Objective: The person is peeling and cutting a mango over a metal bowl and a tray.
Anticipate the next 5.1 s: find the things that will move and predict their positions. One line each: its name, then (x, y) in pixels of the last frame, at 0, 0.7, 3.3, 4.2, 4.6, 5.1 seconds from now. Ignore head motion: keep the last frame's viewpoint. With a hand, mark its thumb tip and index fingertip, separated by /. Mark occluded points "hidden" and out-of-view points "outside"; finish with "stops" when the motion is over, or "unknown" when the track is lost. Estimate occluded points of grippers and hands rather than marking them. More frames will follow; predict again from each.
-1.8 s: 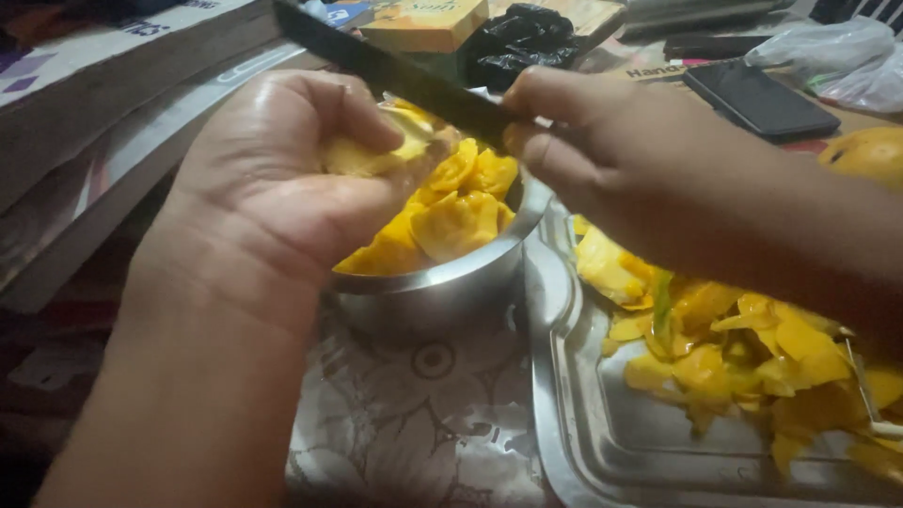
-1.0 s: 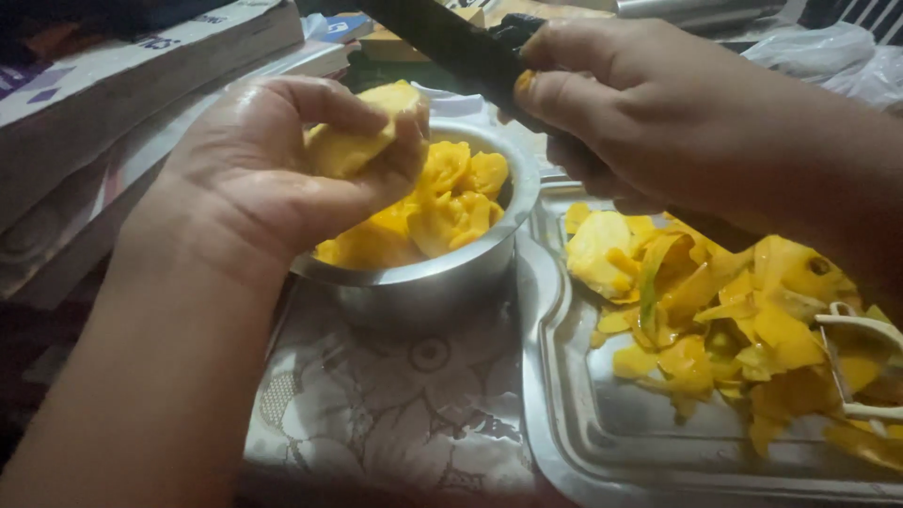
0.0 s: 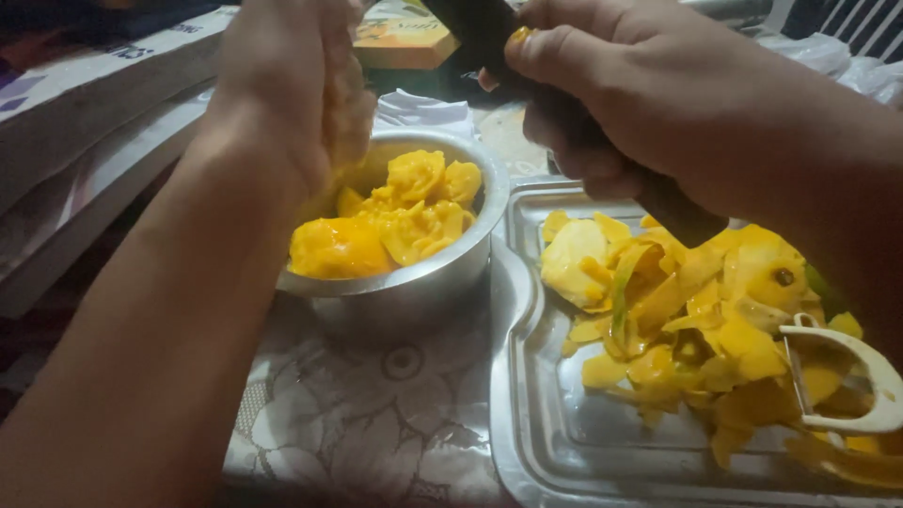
black-handled knife: (511, 54) (518, 40) hidden (554, 82) (532, 99) (531, 99)
pale mango seed: (339, 113) (358, 123) (702, 329) stops
peeled orange mango: (340, 250) (340, 250) (340, 250) (393, 236) (416, 230) (401, 141)
left hand: outside/(317, 59) (385, 27)/(390, 63) (385, 272)/(361, 223) (170, 257)/(188, 206) (148, 304)/(191, 272) (421, 59)/(438, 111)
right hand: (527, 43)/(501, 78) (525, 11)/(563, 113) unknown

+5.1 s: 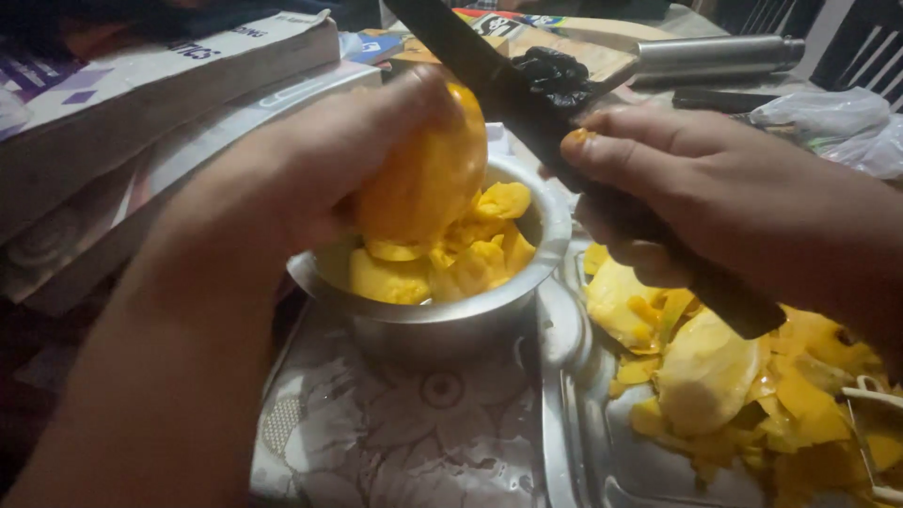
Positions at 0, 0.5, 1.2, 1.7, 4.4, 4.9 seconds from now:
black-handled knife: (553, 138) (553, 113) (525, 160) (508, 97) hidden hidden
peeled orange mango: (422, 167) (393, 142) (376, 120) (388, 110) (420, 125) (420, 125)
left hand: (449, 92)/(459, 138) (336, 79)/(433, 107) (330, 65)/(435, 95) (338, 53)/(448, 78) (387, 49)/(487, 88) (375, 47)/(474, 81)
right hand: (563, 141)/(593, 211) (567, 111)/(585, 173) (551, 185)/(567, 220) (549, 139)/(535, 148) unknown

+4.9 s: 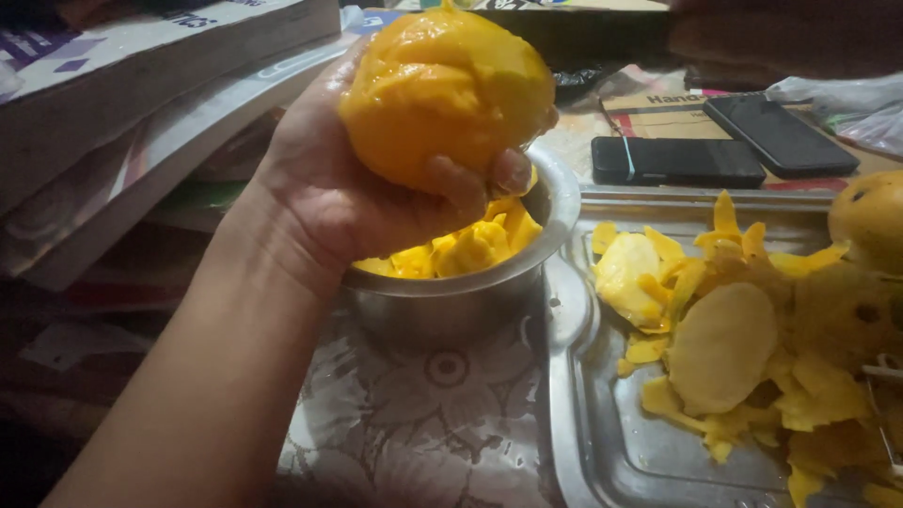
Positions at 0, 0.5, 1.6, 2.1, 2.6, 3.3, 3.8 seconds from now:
black-handled knife: hidden hidden (512, 119) (530, 120) (528, 111) (541, 113) (549, 123)
peeled orange mango: (446, 102) (412, 114) (424, 114) (413, 115) (439, 117) (429, 112) (414, 125)
left hand: (402, 21)/(502, 57) (362, 43)/(479, 88) (374, 87)/(448, 69) (376, 88)/(446, 72) (396, 101)/(462, 80) (383, 77)/(451, 55) (377, 95)/(447, 74)

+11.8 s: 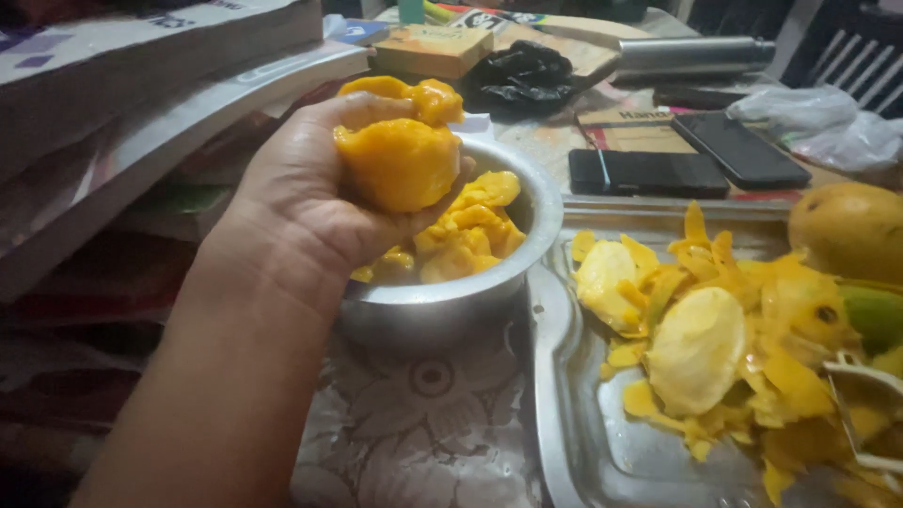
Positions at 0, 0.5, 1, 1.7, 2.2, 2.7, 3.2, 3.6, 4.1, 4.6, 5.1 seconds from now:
black-handled knife: hidden hidden (716, 224) (592, 175) (507, 145) (524, 143) (515, 168) (529, 150) (540, 137) (539, 126) (555, 87)
peeled orange mango: (398, 152) (400, 163) (403, 155) (416, 166) (403, 167) (395, 153) (371, 142) (388, 154) (381, 152) (391, 147) (399, 151)
left hand: (386, 92)/(403, 99) (392, 106)/(410, 107) (403, 160)/(411, 130) (389, 93)/(411, 115) (400, 115)/(429, 108) (377, 88)/(427, 92) (336, 69)/(391, 90) (373, 82)/(418, 103) (364, 77)/(431, 113) (366, 66)/(428, 102) (382, 93)/(432, 115)

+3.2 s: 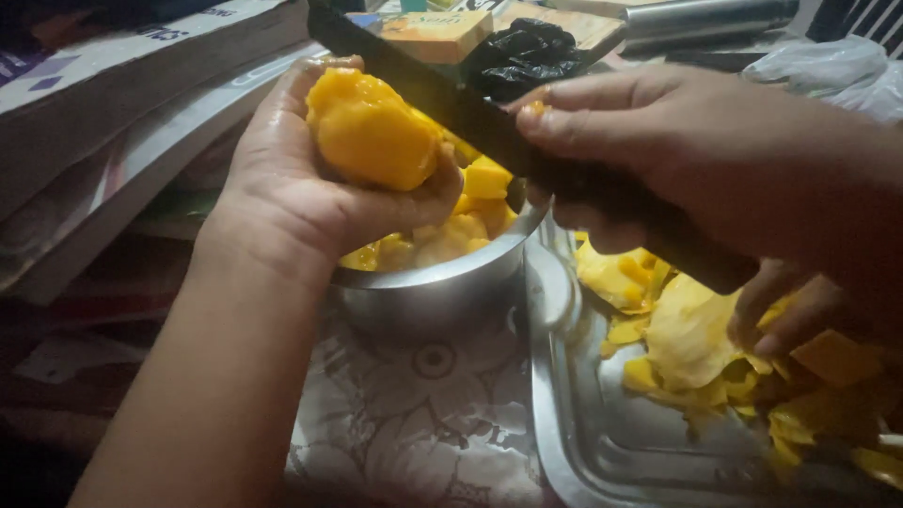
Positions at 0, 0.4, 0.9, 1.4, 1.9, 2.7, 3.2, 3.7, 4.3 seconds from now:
black-handled knife: (515, 145) (529, 127) (542, 113) (539, 101) (555, 59) (529, 95) (708, 50) (532, 105) (526, 103)
peeled orange mango: (372, 130) (389, 141) (382, 139) (391, 133) (399, 136) (397, 147) (384, 137) (396, 147) (402, 156)
left hand: (332, 57)/(389, 75) (368, 67)/(417, 86) (360, 62)/(431, 96) (359, 51)/(427, 85) (377, 78)/(433, 98) (393, 92)/(450, 94) (369, 82)/(426, 95) (383, 97)/(415, 88) (402, 115)/(421, 105)
right hand: (520, 128)/(511, 180) (532, 100)/(529, 136) (555, 84)/(552, 138) (551, 76)/(550, 136) (563, 31)/(590, 104) (557, 96)/(588, 129) (672, 112)/(668, 135) (600, 136)/(557, 102) (578, 132)/(522, 97)

